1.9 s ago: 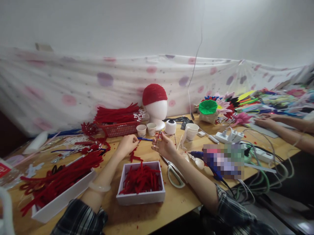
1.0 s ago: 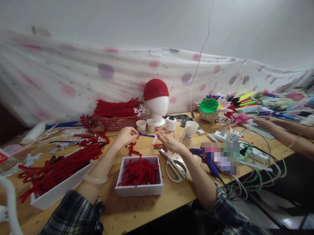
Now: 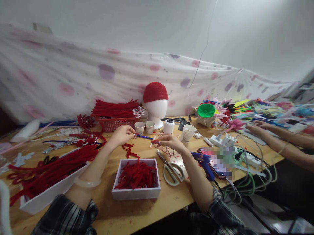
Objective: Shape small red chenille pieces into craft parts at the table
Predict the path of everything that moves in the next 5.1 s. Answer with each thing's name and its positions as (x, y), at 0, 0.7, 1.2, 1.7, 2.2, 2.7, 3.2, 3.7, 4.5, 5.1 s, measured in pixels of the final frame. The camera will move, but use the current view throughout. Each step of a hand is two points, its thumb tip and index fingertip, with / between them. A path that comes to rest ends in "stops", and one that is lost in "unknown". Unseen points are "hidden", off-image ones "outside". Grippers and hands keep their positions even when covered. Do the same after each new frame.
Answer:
red lighter: (156, 142) (164, 131) (159, 132) (155, 142) (152, 143) (153, 142) (159, 138) (159, 138) (156, 142) (153, 142)
short red chenille piece: (135, 136) (139, 125) (142, 128) (145, 128) (149, 130) (149, 132) (156, 134) (153, 130) (148, 130) (148, 129)
left hand: (134, 136)/(135, 135) (143, 128)/(141, 121) (144, 122)/(141, 121) (145, 124)/(144, 123) (146, 125)/(144, 123) (148, 127)/(146, 124) (150, 134)/(155, 136) (152, 136)/(152, 138) (152, 132)/(148, 129) (151, 131)/(148, 127)
right hand: (157, 143)/(155, 143) (162, 133)/(161, 134) (161, 127)/(156, 133) (154, 133)/(155, 145) (150, 137)/(153, 147) (152, 135)/(154, 144) (161, 131)/(153, 138) (161, 132)/(153, 137) (155, 134)/(152, 144) (152, 136)/(151, 146)

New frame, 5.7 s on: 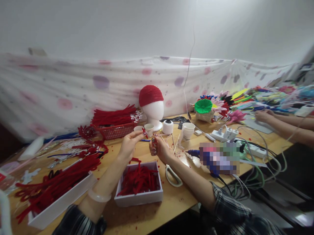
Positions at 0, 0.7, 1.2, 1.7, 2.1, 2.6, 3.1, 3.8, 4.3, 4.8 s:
red lighter: (154, 144) (157, 141) (156, 142) (153, 143) (153, 144) (152, 144) (153, 145) (161, 139) (155, 142) (153, 145)
short red chenille piece: (145, 133) (130, 156) hidden hidden hidden hidden hidden hidden hidden hidden
short red chenille piece: hidden hidden (133, 143) (140, 133) (144, 133) (146, 136) (147, 135) (150, 134) (145, 132) (147, 134)
left hand: (147, 134)/(144, 132) (134, 154)/(135, 156) (130, 145)/(135, 140) (141, 132)/(141, 123) (143, 131)/(142, 126) (147, 131)/(142, 130) (146, 131)/(143, 130) (147, 139)/(150, 140) (147, 134)/(145, 133) (147, 135)/(146, 133)
right hand: (153, 136)/(153, 147) (157, 132)/(155, 143) (156, 133)/(154, 144) (151, 138)/(152, 148) (151, 139)/(152, 148) (150, 140)/(152, 150) (151, 138)/(152, 149) (162, 131)/(153, 139) (154, 137)/(153, 146) (151, 139)/(153, 148)

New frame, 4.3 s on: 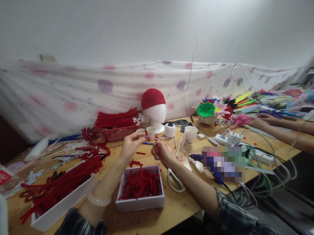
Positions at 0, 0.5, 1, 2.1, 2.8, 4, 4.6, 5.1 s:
red lighter: (156, 146) (155, 148) (160, 143) (163, 139) (169, 138) (169, 139) (165, 140) (159, 144)
short red chenille piece: (147, 135) (149, 137) (145, 135) (128, 136) (133, 149) (135, 161) hidden hidden
short red chenille piece: hidden hidden hidden hidden hidden hidden (136, 151) (132, 141)
left hand: (149, 137)/(147, 136) (149, 138)/(148, 136) (146, 134)/(144, 134) (128, 138)/(128, 138) (132, 151)/(134, 152) (137, 159)/(141, 159) (136, 149)/(139, 149) (133, 136)/(133, 136)
right hand: (155, 140)/(155, 150) (153, 142)/(155, 152) (160, 137)/(159, 146) (164, 134)/(165, 142) (171, 132)/(171, 141) (170, 134)/(168, 139) (165, 136)/(165, 143) (158, 135)/(159, 146)

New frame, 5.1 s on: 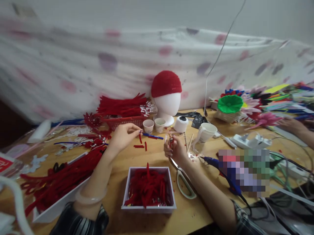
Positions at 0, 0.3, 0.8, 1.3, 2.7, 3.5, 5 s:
red lighter: (171, 144) (164, 137) (167, 141) (162, 147) (169, 139) (164, 144) (167, 146)
short red chenille piece: (140, 138) (149, 134) (150, 139) (150, 138) (151, 132) (155, 138) (156, 146)
left hand: (142, 132)/(142, 132) (146, 127)/(145, 125) (149, 134)/(143, 128) (148, 131)/(144, 128) (147, 128)/(144, 125) (150, 133)/(151, 132) (157, 142)/(154, 132)
right hand: (170, 133)/(171, 146) (156, 135)/(156, 141) (154, 144)/(155, 145) (160, 136)/(162, 152) (172, 130)/(164, 141) (162, 137)/(165, 150) (160, 152)/(158, 150)

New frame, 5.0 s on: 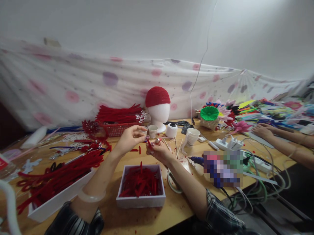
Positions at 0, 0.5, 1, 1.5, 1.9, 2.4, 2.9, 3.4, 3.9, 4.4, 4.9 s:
short red chenille piece: (149, 142) (149, 145) (149, 141) (152, 136) (155, 138) (150, 137) (149, 134) (149, 135) (148, 134) (139, 149) hidden
left hand: (149, 138)/(147, 131) (151, 142)/(149, 134) (152, 137)/(146, 131) (149, 136)/(148, 134) (150, 139)/(152, 139) (153, 136)/(150, 136) (152, 133)/(149, 134) (151, 133)/(148, 133) (151, 133)/(148, 133) (138, 153)/(140, 154) (141, 152)/(143, 151)
right hand: (152, 146)/(150, 147) (148, 150)/(149, 152) (151, 144)/(150, 147) (154, 135)/(155, 142) (155, 140)/(155, 141) (155, 136)/(152, 143) (152, 138)/(154, 147) (151, 139)/(152, 149) (154, 135)/(154, 146) (160, 134)/(157, 143) (159, 133)/(158, 143)

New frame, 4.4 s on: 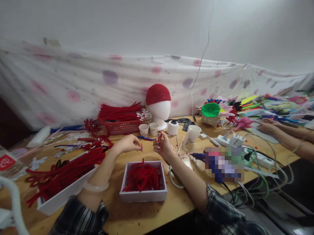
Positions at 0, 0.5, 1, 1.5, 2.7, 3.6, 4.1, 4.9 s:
short red chenille piece: hidden hidden (143, 146) (151, 144) (151, 143) (152, 144) (152, 144) (149, 147)
left hand: (140, 150)/(142, 151) (142, 149)/(144, 148) (143, 147)/(139, 150) (151, 144)/(150, 144) (113, 146)/(115, 144) (121, 150)/(124, 148) (123, 135)/(124, 134) (132, 138)/(133, 138)
right hand: (161, 131)/(158, 140) (160, 130)/(159, 140) (159, 131)/(158, 141) (150, 138)/(155, 141) (153, 139)/(155, 140) (153, 141)/(154, 140) (153, 141)/(154, 141) (150, 140)/(150, 140)

